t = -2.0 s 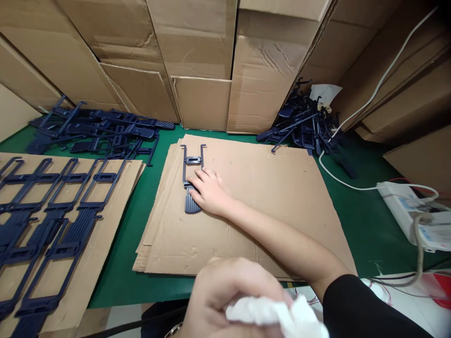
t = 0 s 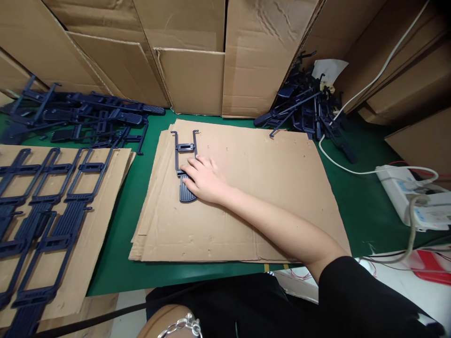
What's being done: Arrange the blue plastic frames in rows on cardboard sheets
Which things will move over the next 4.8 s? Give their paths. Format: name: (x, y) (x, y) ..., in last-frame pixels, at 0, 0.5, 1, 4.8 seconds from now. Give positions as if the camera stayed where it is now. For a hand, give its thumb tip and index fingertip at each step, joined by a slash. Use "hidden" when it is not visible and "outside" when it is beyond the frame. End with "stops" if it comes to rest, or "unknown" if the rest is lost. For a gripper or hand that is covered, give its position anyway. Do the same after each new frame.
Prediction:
crumpled white tissue: hidden hidden (257, 301) (396, 155)

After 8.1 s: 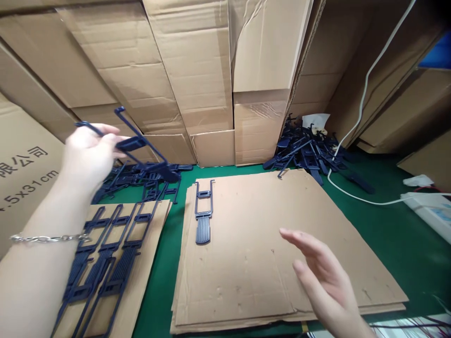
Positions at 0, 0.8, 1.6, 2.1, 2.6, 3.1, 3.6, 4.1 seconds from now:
blue plastic frame: hidden (224, 275) (205, 276) (205, 283) (204, 279) (207, 277) (207, 271) (206, 263)
right hand: (294, 264)/(288, 236) (231, 257)/(226, 237) (211, 282)/(210, 249) (211, 294)/(210, 262) (217, 280)/(212, 249) (243, 271)/(239, 241) outside/(231, 292) (246, 337)/(234, 285)

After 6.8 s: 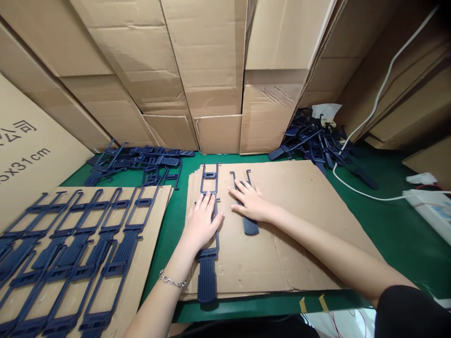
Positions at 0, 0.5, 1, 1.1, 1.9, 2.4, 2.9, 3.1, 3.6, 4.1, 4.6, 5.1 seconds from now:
blue plastic frame: (247, 203) (231, 195) stops
blue plastic frame: hidden hidden hidden hidden hidden hidden hidden hidden (168, 154) (168, 152) (166, 152) (152, 137)
left hand: (221, 212)/(214, 195) (223, 214)/(215, 196) (223, 216)/(215, 197) (223, 216)/(216, 197) (219, 235)/(196, 210) (219, 236)/(197, 214) (208, 221)/(192, 201) (189, 184)/(182, 172) (181, 163)/(177, 155) (177, 161)/(181, 159) (159, 147)/(161, 148) (138, 131)/(138, 118)
right hand: (231, 207)/(228, 188) (221, 192)/(219, 179) (220, 191)/(218, 178) (220, 191)/(218, 177) (220, 188)/(218, 179) (220, 189)/(219, 180) (227, 182)/(224, 172) (239, 173)/(235, 166) (234, 178)/(230, 170) (231, 180)/(226, 171) (232, 182)/(225, 172) (235, 180)/(227, 171)

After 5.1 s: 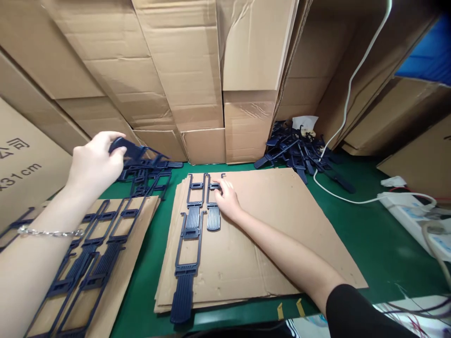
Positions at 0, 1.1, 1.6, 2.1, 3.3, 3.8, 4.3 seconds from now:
blue plastic frame: (137, 154) (254, 252) (227, 270) (215, 279) (215, 272) stops
left hand: (124, 149)/(124, 138) (233, 297)/(238, 279) (224, 316)/(216, 286) (211, 322)/(194, 291) (213, 325)/(194, 294) (193, 327)/(185, 305) unknown
right hand: (218, 190)/(211, 182) (271, 218)/(256, 228) (234, 250)/(250, 269) (224, 255)/(231, 274) (221, 249)/(231, 262) (221, 247)/(231, 262) (242, 239)/(250, 262)

